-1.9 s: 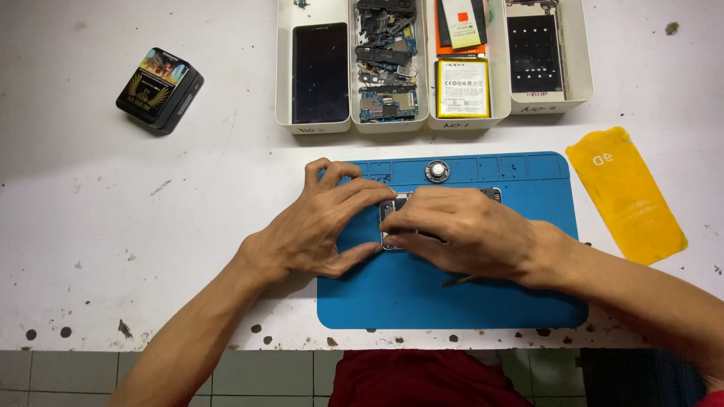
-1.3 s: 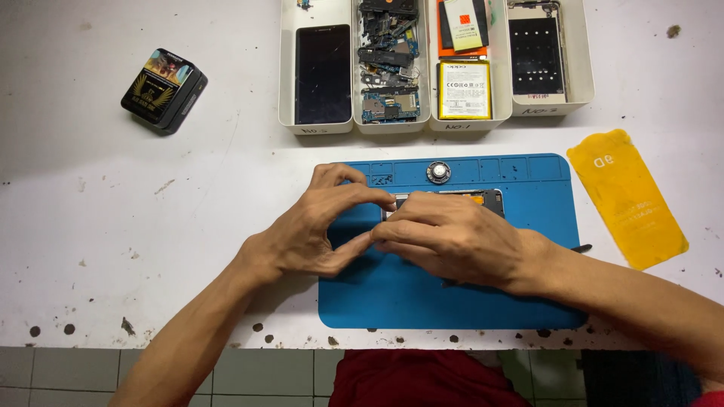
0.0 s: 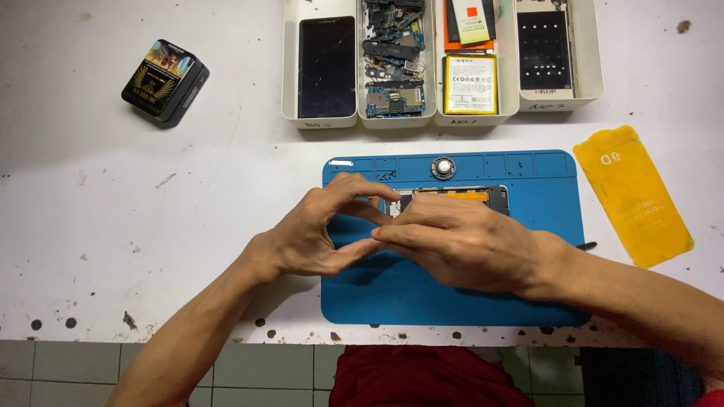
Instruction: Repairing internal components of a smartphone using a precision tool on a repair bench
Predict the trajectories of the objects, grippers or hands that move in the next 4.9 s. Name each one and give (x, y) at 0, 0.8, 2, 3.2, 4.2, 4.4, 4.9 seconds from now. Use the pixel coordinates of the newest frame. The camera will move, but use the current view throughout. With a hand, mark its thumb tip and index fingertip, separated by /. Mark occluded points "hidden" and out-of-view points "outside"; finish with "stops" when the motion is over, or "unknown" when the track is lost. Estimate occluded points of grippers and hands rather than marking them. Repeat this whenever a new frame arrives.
left hand: (381, 244)/(393, 197) (384, 241)/(400, 202) (387, 242)/(399, 238) (388, 244)/(397, 239) (385, 238)/(401, 227) (386, 241)/(401, 234) (388, 243)/(396, 241)

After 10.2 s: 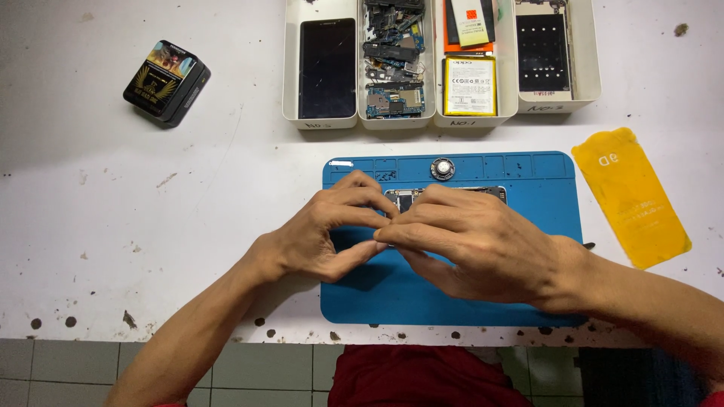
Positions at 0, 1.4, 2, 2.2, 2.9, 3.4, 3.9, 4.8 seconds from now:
left hand: (382, 243)/(397, 236) (387, 243)/(395, 241) (384, 240)/(398, 224) (370, 206)/(384, 188) (377, 241)/(390, 219) (396, 223)/(407, 186) (435, 227)/(440, 182) (434, 226)/(447, 177)
right hand: (392, 246)/(376, 235) (393, 248)/(375, 236) (393, 246)/(376, 233) (399, 242)/(382, 226) (413, 239)/(411, 222) (503, 177)/(506, 163) (487, 189)/(477, 170) (496, 178)/(479, 155)

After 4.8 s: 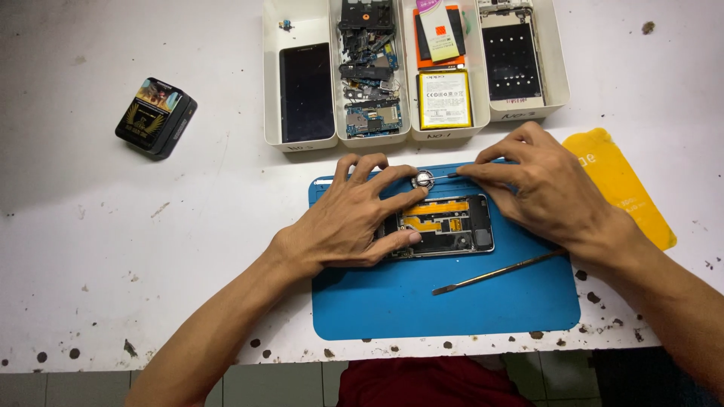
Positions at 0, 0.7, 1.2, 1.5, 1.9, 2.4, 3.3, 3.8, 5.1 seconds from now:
right hand: (477, 187)/(459, 166) (470, 182)/(458, 183) (470, 177)/(463, 178) (480, 176)/(472, 176) (478, 178)/(469, 177) (472, 182)/(465, 180) (482, 177)/(474, 175) (473, 179)/(467, 175) (465, 178)/(457, 177)

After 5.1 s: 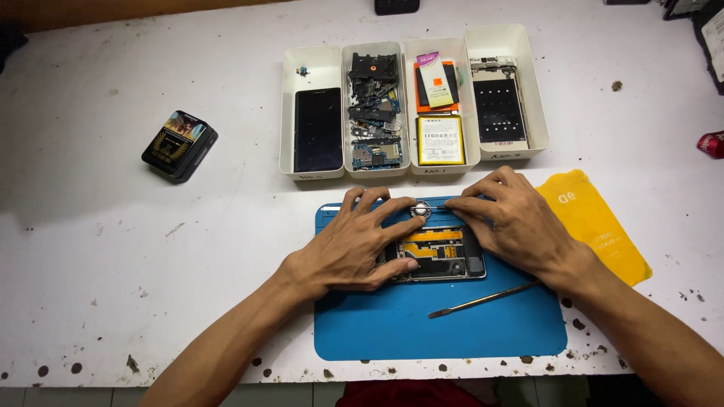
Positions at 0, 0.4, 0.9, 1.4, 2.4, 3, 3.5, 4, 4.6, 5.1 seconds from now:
small precision screwdriver with dark handle: (441, 208) (442, 209) (439, 212) (438, 212) (446, 204) (440, 209) (444, 207) (462, 198) (468, 205) (445, 211)
right hand: (459, 210)/(452, 208) (458, 212)/(452, 211) (455, 214)/(449, 212) (456, 214)/(449, 213) (465, 208)/(461, 206) (456, 214)/(449, 212) (462, 209)/(456, 206) (482, 199)/(475, 197) (486, 216)/(483, 201) (442, 210)/(439, 204)

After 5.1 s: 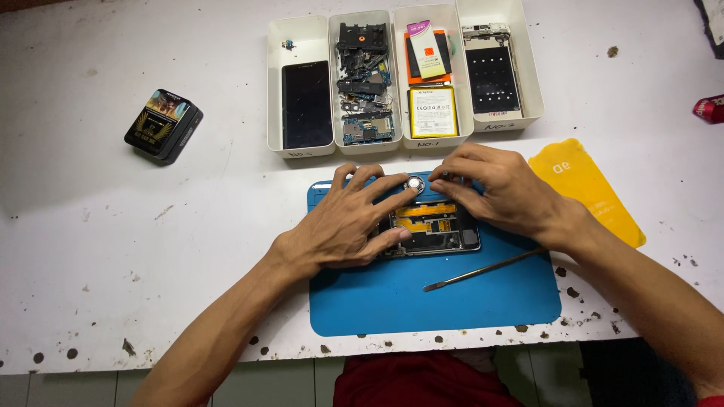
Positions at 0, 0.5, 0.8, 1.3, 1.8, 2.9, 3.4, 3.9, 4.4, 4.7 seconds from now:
small precision screwdriver with dark handle: (439, 184) (421, 203) (387, 231) (380, 234) hidden hidden hidden hidden hidden hidden
left hand: (409, 233)/(418, 191) (365, 225)/(362, 199) (373, 263)/(369, 212) (369, 256)/(370, 212) (370, 255)/(371, 211) (361, 239)/(368, 209) (369, 252)/(382, 223) (366, 254)/(377, 219) (368, 255)/(376, 230) (367, 255)/(378, 230)
right hand: (435, 183)/(432, 177) (439, 180)/(426, 180) (385, 232)/(377, 230) (381, 232)/(374, 234) (373, 243)/(364, 244) (378, 247)/(366, 252) (374, 246)/(360, 250) (363, 250)/(354, 250) (364, 254)/(350, 256) (368, 250)/(358, 253)

